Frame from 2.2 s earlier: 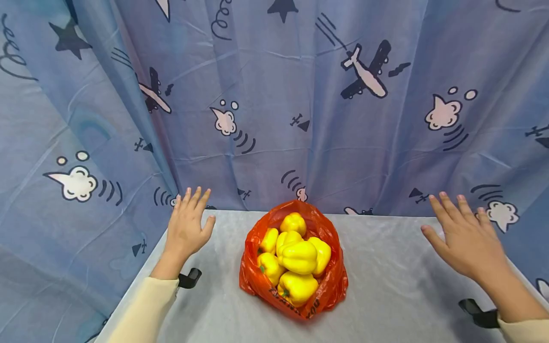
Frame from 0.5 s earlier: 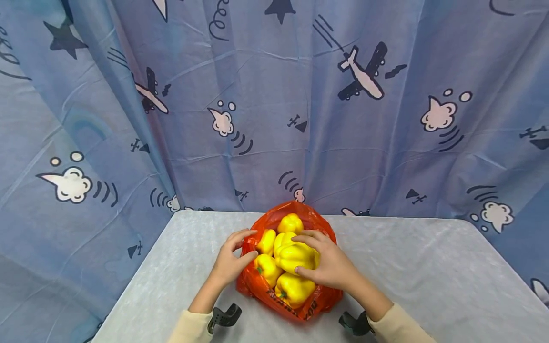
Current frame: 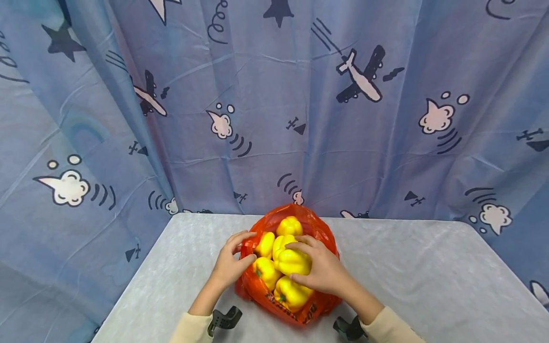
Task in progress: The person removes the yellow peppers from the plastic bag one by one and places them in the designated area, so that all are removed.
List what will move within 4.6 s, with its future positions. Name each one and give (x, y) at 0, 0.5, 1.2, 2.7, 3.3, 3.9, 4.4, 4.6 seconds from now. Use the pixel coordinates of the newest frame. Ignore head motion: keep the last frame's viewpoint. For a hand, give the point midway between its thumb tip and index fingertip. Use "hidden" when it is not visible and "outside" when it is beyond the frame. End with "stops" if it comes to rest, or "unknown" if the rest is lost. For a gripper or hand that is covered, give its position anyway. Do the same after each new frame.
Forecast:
yellow bell pepper: (294, 262) (295, 261) (322, 239) (374, 247) (373, 247) (366, 239) stops
right hand: (297, 261) (299, 260) (327, 239) (377, 241) (377, 243) (380, 239) (367, 237) (357, 238)

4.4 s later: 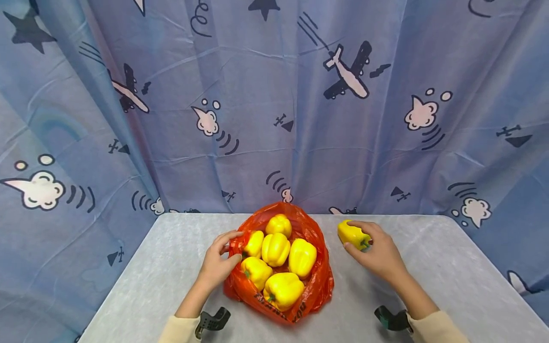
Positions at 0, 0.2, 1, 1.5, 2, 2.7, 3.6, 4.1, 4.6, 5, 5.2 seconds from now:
yellow bell pepper: (283, 290) (283, 290) (283, 290) (283, 290) (282, 290) (280, 290) (307, 257) (349, 232) (384, 230) (394, 238) (395, 241)
right hand: (355, 233) (345, 235) (305, 258) (288, 276) (283, 283) (280, 287) (309, 250) (355, 225) (389, 220) (397, 229) (397, 232)

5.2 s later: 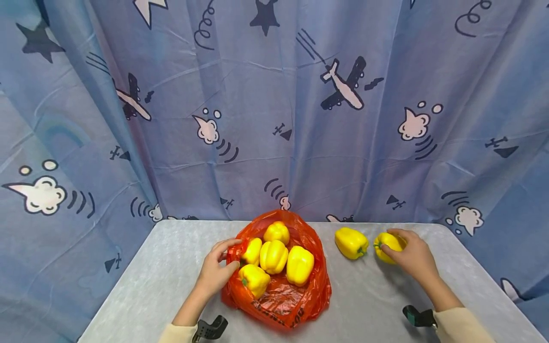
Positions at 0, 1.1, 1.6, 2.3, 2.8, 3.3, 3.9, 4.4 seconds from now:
right hand: (393, 238) (389, 243) (383, 236) (347, 237) (310, 250) (299, 259) stops

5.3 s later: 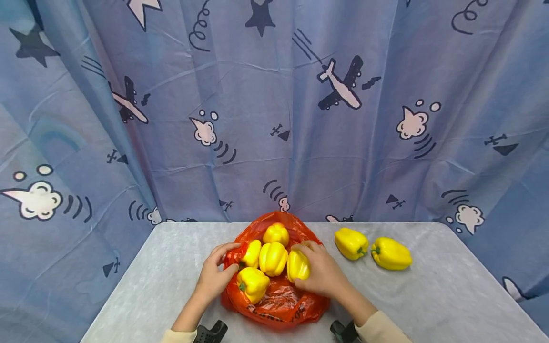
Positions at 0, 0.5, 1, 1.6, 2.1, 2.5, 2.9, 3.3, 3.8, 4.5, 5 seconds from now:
yellow bell pepper: (299, 266) (315, 249) (342, 250) (340, 259) stops
right hand: (302, 264) (319, 247) (345, 246) (343, 257) (341, 262) (340, 263) (339, 258) (331, 249) (304, 255) (287, 265) (284, 266)

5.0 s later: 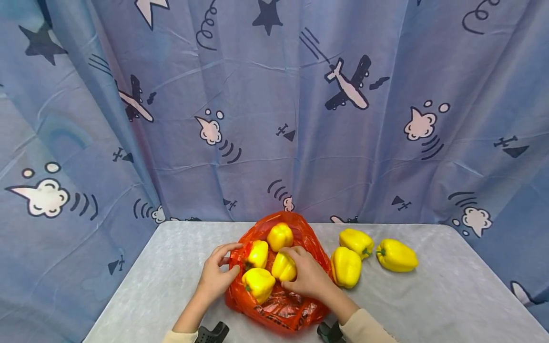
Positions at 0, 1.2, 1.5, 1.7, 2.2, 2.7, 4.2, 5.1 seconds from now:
yellow bell pepper: (285, 266) (283, 267) (286, 266) (288, 263) (300, 257) (324, 252) (378, 270) (374, 276)
right hand: (289, 266) (289, 266) (292, 264) (293, 262) (304, 256) (330, 249) (381, 265) (376, 273)

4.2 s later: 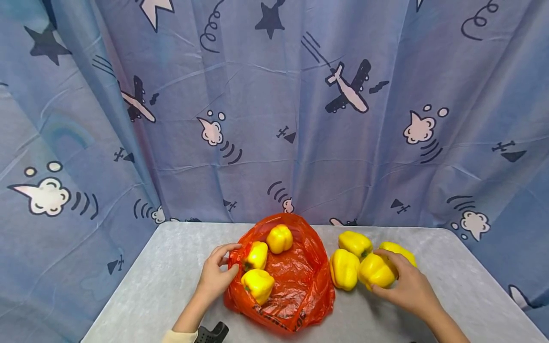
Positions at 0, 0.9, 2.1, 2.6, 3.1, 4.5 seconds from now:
yellow bell pepper: (377, 272) (372, 278) (380, 282) stops
right hand: (380, 268) (375, 275) (329, 257) (287, 266) (272, 274) (266, 280)

